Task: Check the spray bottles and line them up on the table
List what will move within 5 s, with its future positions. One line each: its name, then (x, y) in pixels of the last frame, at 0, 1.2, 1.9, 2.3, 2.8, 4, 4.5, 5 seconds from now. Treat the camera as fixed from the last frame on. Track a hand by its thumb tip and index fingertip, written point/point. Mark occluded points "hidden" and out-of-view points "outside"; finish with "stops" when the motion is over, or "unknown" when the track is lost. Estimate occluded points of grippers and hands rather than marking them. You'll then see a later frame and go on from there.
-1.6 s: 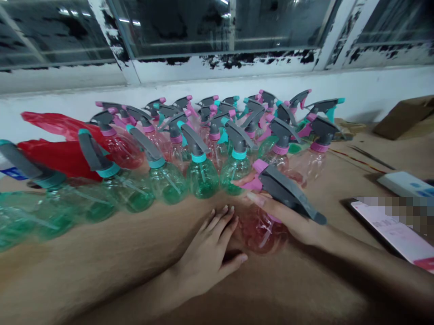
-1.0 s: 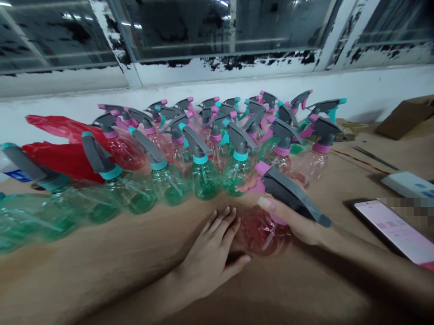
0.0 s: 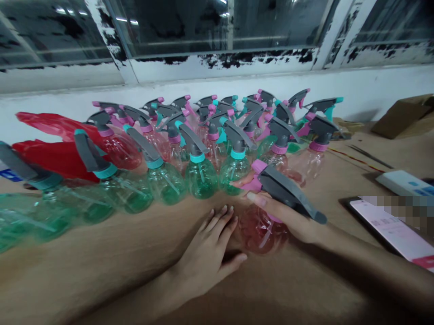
right hand: (248, 200)/(240, 189) (250, 199)/(242, 188) (250, 194)/(259, 205) (250, 198)/(244, 189) (249, 198)/(245, 188) (247, 196)/(247, 193) (249, 198)/(243, 193) (247, 199)/(238, 187)

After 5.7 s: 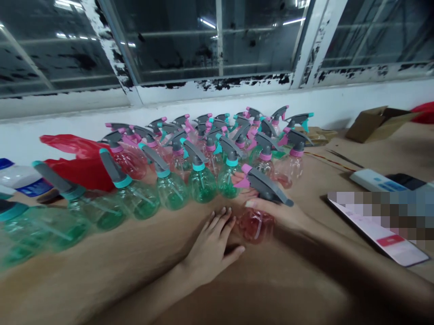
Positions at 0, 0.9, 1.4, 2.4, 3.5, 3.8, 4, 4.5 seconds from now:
pink spray bottle with grey trigger head: (258, 210) (321, 201) (331, 158) (322, 162) stops
green spray bottle with grey trigger head: (15, 246) (15, 246) (15, 246) (15, 246) (15, 246) (15, 246) outside outside
left hand: (244, 249)/(236, 222) (242, 244)/(242, 222) (260, 242)/(266, 220) (288, 226)/(293, 210) (72, 288)/(81, 273) outside outside outside
right hand: (244, 202)/(246, 204) (325, 200)/(316, 194) (333, 152)/(331, 150) (330, 161)/(337, 146) (170, 268)/(160, 264) (155, 279)/(141, 278) (143, 294)/(128, 291) (145, 293)/(137, 292)

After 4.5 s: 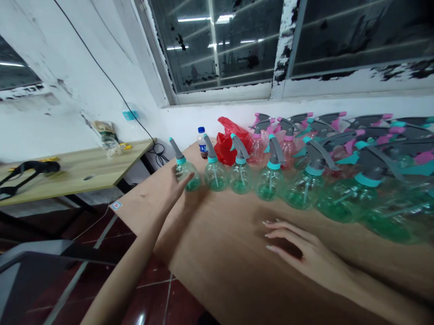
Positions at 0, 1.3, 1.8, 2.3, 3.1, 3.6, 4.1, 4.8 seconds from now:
green spray bottle with grey trigger head: (186, 170) (341, 252) (354, 253) (358, 252) (362, 259) (366, 262) (368, 265) (371, 269)
left hand: (186, 170)/(184, 165) outside/(378, 235) (361, 293)/(350, 238) (361, 284)/(350, 239) (362, 283)/(355, 240) (362, 283)/(357, 239) (361, 282)/(351, 239) (359, 282)/(352, 240)
right hand: (274, 247)/(270, 242) (414, 238)/(399, 205) (424, 241)/(389, 208) (421, 224)/(395, 205) (421, 230)/(391, 201) (422, 234)/(390, 202) unknown

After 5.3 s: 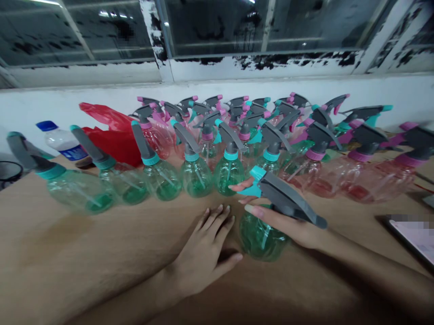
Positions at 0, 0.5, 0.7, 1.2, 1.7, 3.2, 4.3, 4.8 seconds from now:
right hand: (248, 211)/(239, 192) (247, 210)/(238, 191) (247, 213)/(237, 191) (244, 204)/(248, 197) (246, 207)/(237, 185) (245, 210)/(239, 184) (252, 219)/(235, 174) (250, 214)/(234, 181)

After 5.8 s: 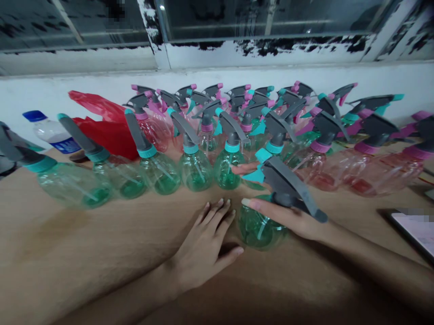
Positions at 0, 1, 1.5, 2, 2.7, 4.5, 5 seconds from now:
green spray bottle with grey trigger head: (267, 212) (266, 212) (267, 212) (267, 212) (265, 214) (16, 207) (18, 197)
green spray bottle with grey trigger head: (64, 178) (64, 178) (64, 178) (64, 178) (64, 178) (24, 198) (11, 211)
left hand: (242, 250)/(237, 213) (242, 250)/(236, 213) (243, 250)/(237, 213) (242, 250)/(236, 213) (242, 251)/(238, 213) (15, 206)/(8, 198) unknown
right hand: (246, 205)/(238, 174) (244, 209)/(235, 164) (243, 205)/(243, 185) (245, 205)/(237, 168) (246, 206)/(240, 170) outside/(25, 144) unknown

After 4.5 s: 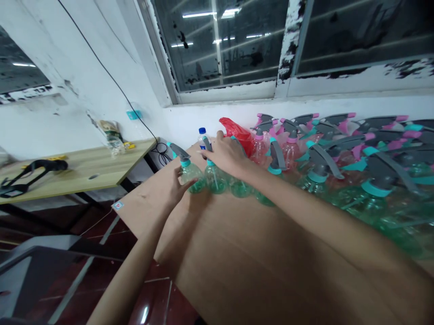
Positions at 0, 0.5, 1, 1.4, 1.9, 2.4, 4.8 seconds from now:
green spray bottle with grey trigger head: (191, 172) (191, 168) (192, 163) stops
green spray bottle with grey trigger head: (215, 172) (212, 177) (210, 183) (233, 212) (340, 282) outside hidden

